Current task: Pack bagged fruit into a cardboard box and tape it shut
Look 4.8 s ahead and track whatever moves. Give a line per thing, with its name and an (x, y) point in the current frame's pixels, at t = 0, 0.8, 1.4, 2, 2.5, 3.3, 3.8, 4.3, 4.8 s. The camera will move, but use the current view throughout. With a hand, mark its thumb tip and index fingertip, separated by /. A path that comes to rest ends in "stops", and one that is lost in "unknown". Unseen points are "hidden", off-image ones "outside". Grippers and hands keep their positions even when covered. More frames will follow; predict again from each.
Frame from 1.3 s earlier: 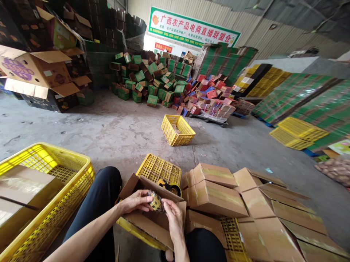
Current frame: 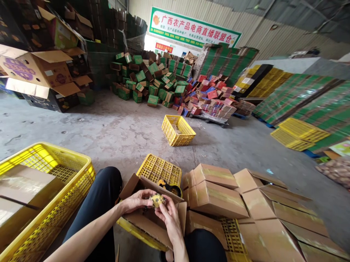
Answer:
bagged yellow spotted fruit: (157, 200) (157, 203) (158, 203) (158, 201) (155, 202) (162, 212) (163, 212) hidden hidden
bagged green fruit: hidden hidden hidden hidden hidden (155, 199) (155, 199) (156, 199) (161, 205)
left hand: (152, 203)/(157, 195) (153, 203)/(157, 199) (153, 200)/(156, 197) (152, 200)/(157, 196) (153, 193)/(154, 198) (151, 200)/(153, 195) (147, 212)/(150, 207) (151, 206)/(152, 205) (153, 199)/(156, 198)
right hand: (161, 203)/(162, 197) (165, 201)/(164, 198) (167, 201)/(163, 201) (166, 201)/(164, 198) (161, 202)/(156, 200) (162, 212)/(164, 200) (167, 215)/(162, 210) (158, 207)/(160, 204) (161, 202)/(160, 201)

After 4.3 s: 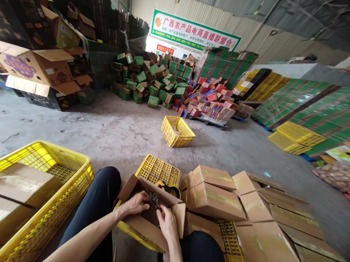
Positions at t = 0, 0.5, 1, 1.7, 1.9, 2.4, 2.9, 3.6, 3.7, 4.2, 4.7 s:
bagged green fruit: (155, 200) (160, 206) (155, 203) (148, 210) (149, 211) (156, 206) (157, 207) (155, 201) (154, 201) (151, 201) (152, 207)
left hand: (150, 206)/(151, 206) (152, 200)/(154, 198) (151, 203)/(154, 193) (153, 203)/(150, 203) (153, 200)/(152, 200) (152, 202)/(156, 201) (152, 199)/(155, 198) (151, 200)/(156, 191) (151, 201)/(156, 192) (152, 199)/(154, 196) (153, 202)/(155, 200)
right hand: (157, 208)/(159, 205) (160, 203)/(159, 202) (158, 205)/(155, 199) (153, 208)/(152, 201) (154, 207)/(152, 203) (159, 205)/(159, 198) (161, 204)/(160, 199) (159, 206)/(156, 198) (160, 206)/(155, 200) (161, 204)/(162, 195) (155, 207)/(156, 198)

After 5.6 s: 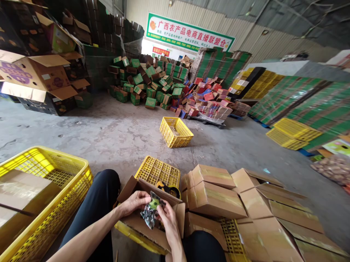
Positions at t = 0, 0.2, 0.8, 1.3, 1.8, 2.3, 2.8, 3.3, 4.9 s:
left hand: (151, 199)/(150, 202) (150, 197)/(152, 195) (151, 206)/(155, 198) (151, 198)/(152, 198) (150, 204)/(156, 192) (150, 201)/(154, 194) (150, 198)/(151, 193) (150, 195)/(154, 189) (151, 197)/(149, 201)
right hand: (159, 204)/(157, 199) (160, 204)/(158, 202) (162, 203)/(157, 204) (162, 203)/(156, 199) (162, 202)/(157, 204) (159, 203)/(156, 208) (155, 212)/(159, 195) (160, 204)/(158, 198) (157, 206)/(159, 199)

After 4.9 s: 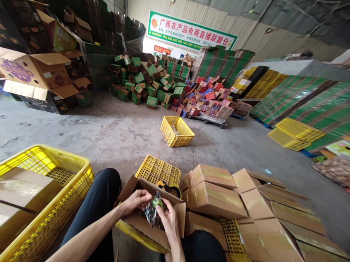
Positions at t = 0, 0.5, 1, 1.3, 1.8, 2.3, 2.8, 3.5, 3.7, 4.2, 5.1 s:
left hand: (152, 196)/(150, 201) (150, 197)/(148, 198) (150, 193)/(147, 195) (150, 191)/(150, 193) (149, 193)/(150, 196) (151, 207)/(154, 190) (152, 202)/(153, 199) (151, 198)/(152, 200) (151, 197)/(153, 200) (149, 192)/(151, 198) (149, 191)/(154, 193)
right hand: (158, 205)/(160, 199) (166, 200)/(162, 196) unknown

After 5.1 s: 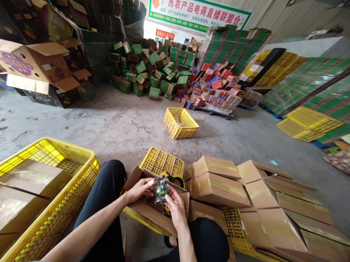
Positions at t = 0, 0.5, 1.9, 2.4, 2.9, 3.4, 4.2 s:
bagged green fruit: (162, 190) (160, 190) (155, 191) (156, 196) (161, 189) (159, 194) (159, 189)
left hand: (155, 182)/(159, 184) (157, 193)/(160, 189) (155, 186)/(157, 186) (157, 189)/(159, 190) stops
right hand: (166, 194)/(166, 185) (165, 193)/(165, 185) (160, 198)/(157, 197) (165, 192)/(163, 193) (171, 191)/(170, 193) (164, 193)/(163, 187) (165, 194)/(162, 186)

